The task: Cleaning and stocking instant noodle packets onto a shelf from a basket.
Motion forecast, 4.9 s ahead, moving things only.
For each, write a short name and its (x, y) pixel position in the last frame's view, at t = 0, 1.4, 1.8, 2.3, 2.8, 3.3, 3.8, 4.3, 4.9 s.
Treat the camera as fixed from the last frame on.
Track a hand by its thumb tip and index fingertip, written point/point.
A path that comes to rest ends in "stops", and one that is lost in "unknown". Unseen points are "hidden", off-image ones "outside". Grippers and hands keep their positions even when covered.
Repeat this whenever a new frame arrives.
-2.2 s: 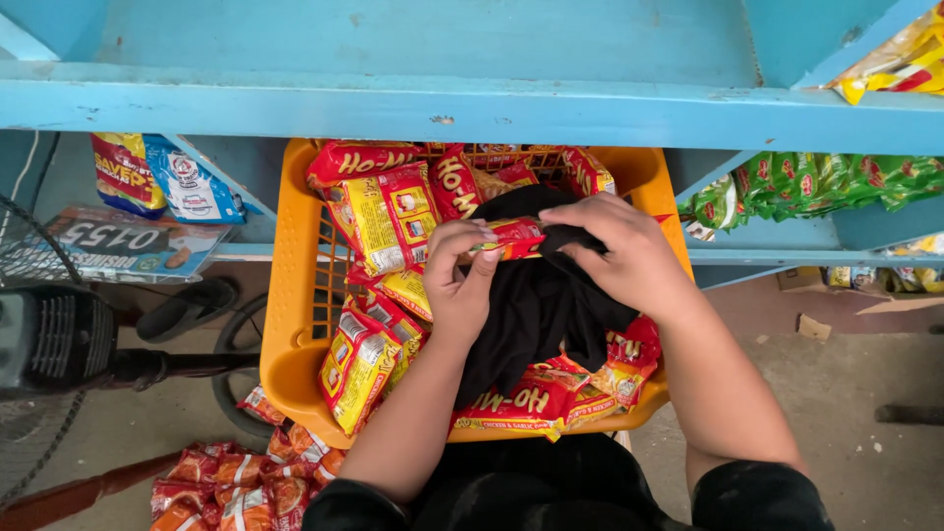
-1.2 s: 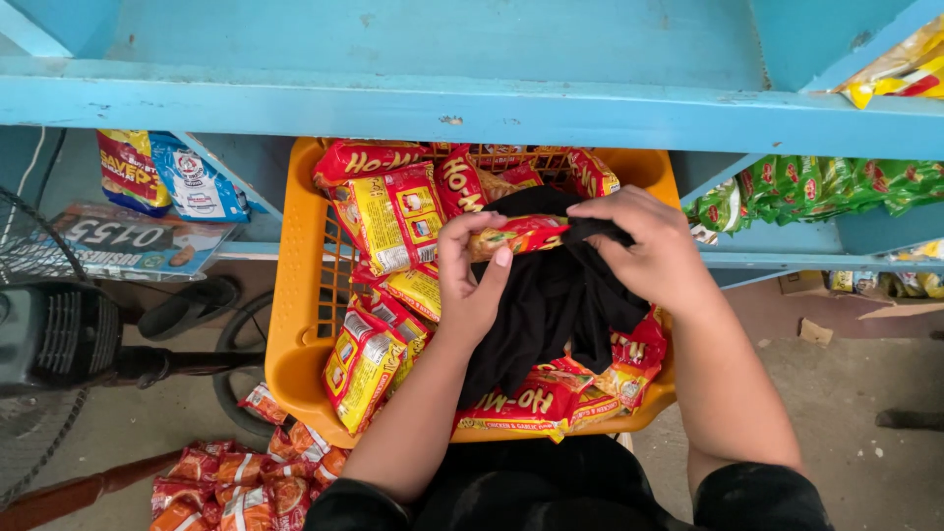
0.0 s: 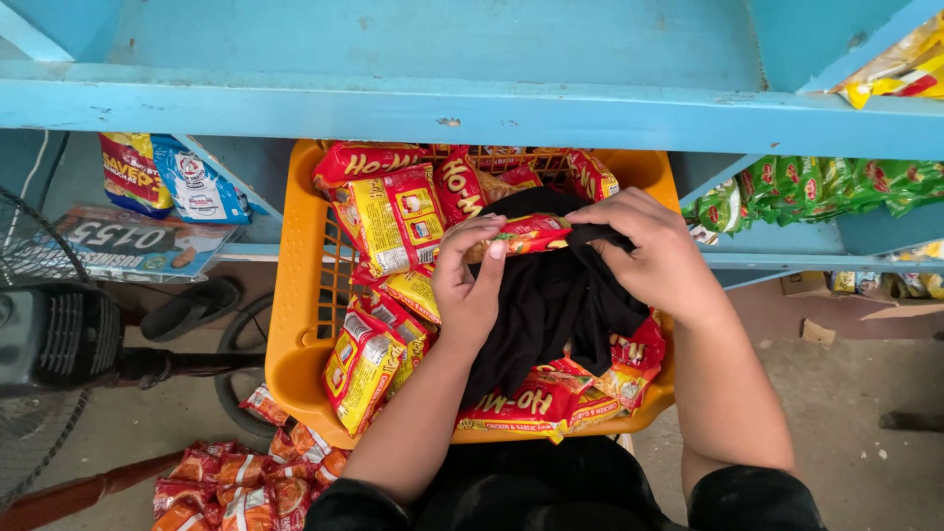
red and yellow Ho-Mi noodle packet: (524, 235) (520, 239) (535, 238) (524, 236) (526, 239) (521, 243) (509, 247) (487, 237) (517, 240)
left hand: (502, 241)/(499, 232) (551, 265)/(548, 253) (535, 252)/(534, 241) (504, 244)/(500, 236) (508, 247)/(508, 241) (531, 260)/(529, 249) (499, 252)/(493, 240) (454, 231)/(457, 233) (509, 253)/(477, 230)
right hand: (596, 237)/(576, 220) (564, 245)/(570, 238) (568, 243)/(558, 237) (574, 238)/(566, 208) (558, 244)/(558, 235) (549, 253)/(540, 241) (565, 236)/(556, 229) (606, 211)/(603, 187) (585, 230)/(569, 224)

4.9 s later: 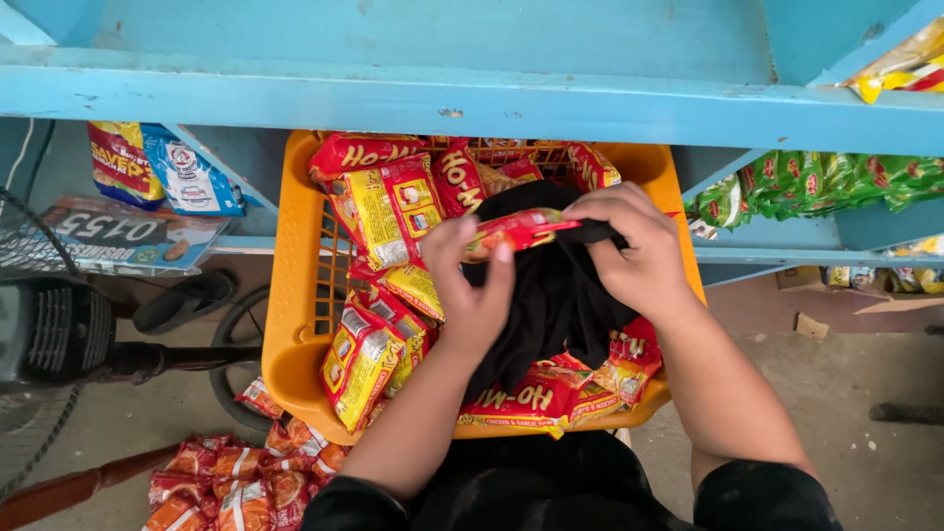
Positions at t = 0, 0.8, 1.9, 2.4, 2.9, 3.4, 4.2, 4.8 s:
red and yellow Ho-Mi noodle packet: (516, 233) (510, 232) (491, 233) (495, 237) (504, 238) (471, 225) (482, 225) (518, 235)
left hand: (508, 247)/(475, 223) (499, 237)/(490, 229) (464, 231)/(468, 238) (471, 234)/(473, 242) (491, 233)/(490, 245) (411, 224)/(417, 217) (431, 221)/(433, 201) (542, 280)/(497, 225)
right hand: (585, 223)/(569, 217) (650, 191)/(636, 186) (551, 245)/(533, 205) (555, 253)/(530, 205) (548, 250)/(528, 201) (564, 242)/(545, 212) (578, 228)/(560, 180) (587, 233)/(559, 221)

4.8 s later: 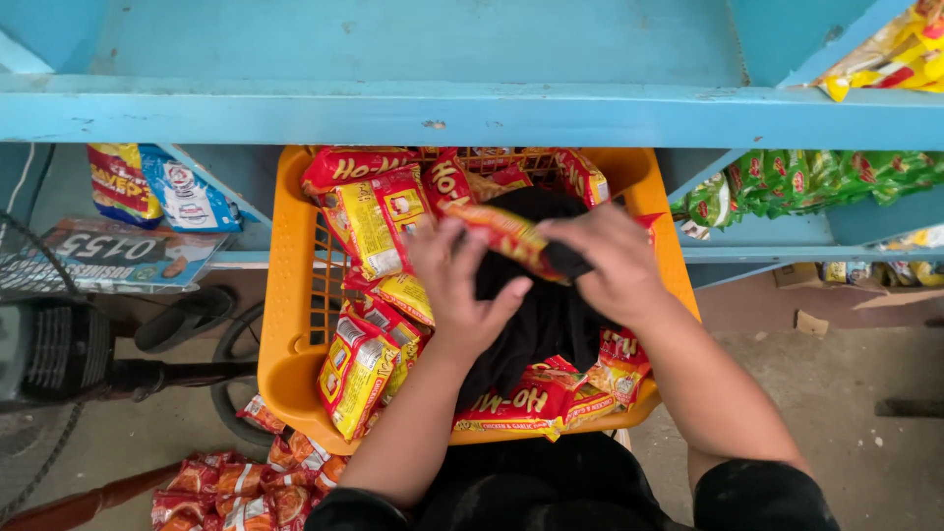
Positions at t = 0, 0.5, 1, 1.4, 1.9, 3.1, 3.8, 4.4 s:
left hand: (533, 282)/(486, 229) (525, 265)/(525, 236) (527, 261)/(525, 244) (514, 256)/(518, 241) (511, 256)/(511, 247) (467, 248)/(482, 244) (514, 256)/(512, 246) (512, 258)/(510, 250)
right hand: (574, 234)/(546, 223) (549, 246)/(532, 226) (549, 244)/(529, 226) (548, 265)/(525, 233) (553, 256)/(531, 240) (540, 243)/(531, 228) (529, 251)/(531, 239) (534, 262)/(531, 244)

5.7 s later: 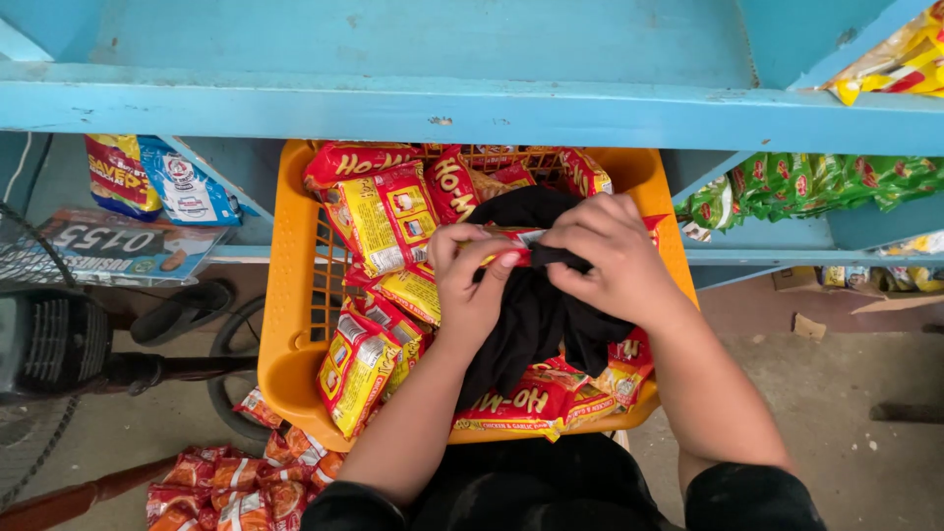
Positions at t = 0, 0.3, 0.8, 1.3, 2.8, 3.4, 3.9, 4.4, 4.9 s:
red and yellow Ho-Mi noodle packet: (510, 245) (506, 245) (502, 244) (507, 247) (519, 248) (528, 245) (503, 253) (505, 253) (479, 228)
left hand: (516, 255)/(515, 247) (492, 244)/(494, 238) (485, 243)/(489, 239) (497, 248)/(499, 241) (543, 283)/(523, 248) (514, 259)/(517, 239) (516, 259)/(514, 240) (511, 260)/(511, 246) (407, 227)/(424, 200)
right hand: (548, 256)/(546, 243) (562, 244)/(563, 232) (558, 243)/(561, 232) (550, 252)/(551, 237) (565, 248)/(535, 244) (601, 195)/(612, 185) (541, 256)/(525, 220) (533, 259)/(521, 224) (549, 229)/(546, 207)

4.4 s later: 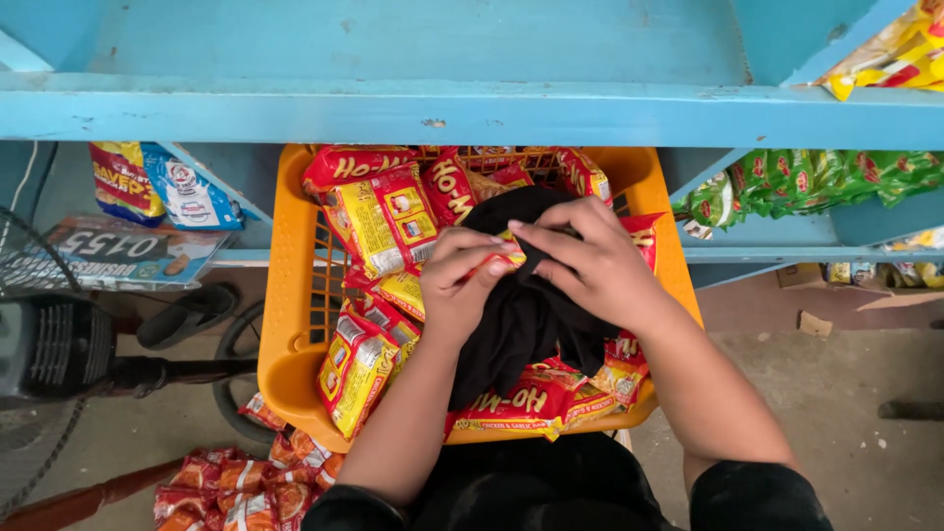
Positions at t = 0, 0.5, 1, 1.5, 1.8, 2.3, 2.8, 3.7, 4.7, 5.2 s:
red and yellow Ho-Mi noodle packet: (501, 255) (475, 230) (515, 231) (500, 221) (501, 208) (502, 231) (503, 242) (478, 225) (503, 235) (490, 234)
left hand: (507, 262)/(507, 248) (403, 230)/(421, 203) (496, 249)/(502, 223) (469, 244)/(488, 210) (446, 224)/(496, 199) (471, 252)/(484, 193) (466, 265)/(485, 192) (418, 234)/(462, 196) (442, 248)/(472, 188) (404, 223)/(486, 210)
right hand: (529, 261)/(516, 226) (545, 231)/(541, 208) (549, 216)/(558, 199) (546, 209)/(550, 166) (499, 310)/(471, 272) (548, 227)/(561, 163) (560, 225)/(563, 160) (510, 281)/(508, 208) (566, 231)/(568, 224) (504, 300)/(499, 297)

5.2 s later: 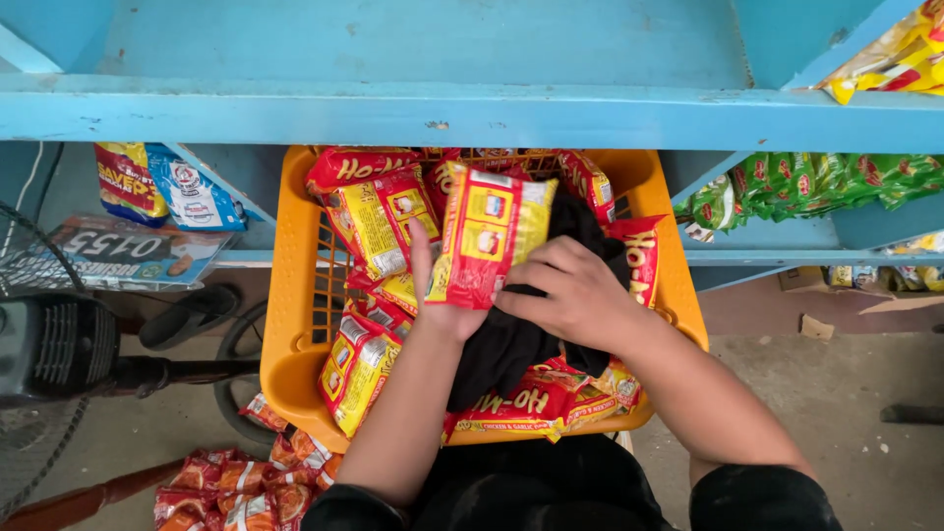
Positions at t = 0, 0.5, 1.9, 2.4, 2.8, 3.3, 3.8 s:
red and yellow Ho-Mi noodle packet: (491, 236) (495, 244) (512, 264) (520, 252) (510, 280) (511, 281) (516, 286)
black cloth: (528, 324) (548, 317) (539, 330) (530, 325) (557, 316) (560, 317) (548, 331)
left hand: (405, 225)/(488, 212) (425, 236)/(486, 215) (478, 240)/(501, 207) (466, 232)/(506, 203) (489, 260)/(512, 222) (500, 276)/(516, 223) (508, 273)/(518, 222)
right hand: (504, 301)/(500, 299) (552, 238)/(572, 194) (527, 257)/(514, 241) (489, 320)/(481, 319) (548, 247)/(539, 224) (547, 240)/(537, 216) (518, 278)/(502, 228)

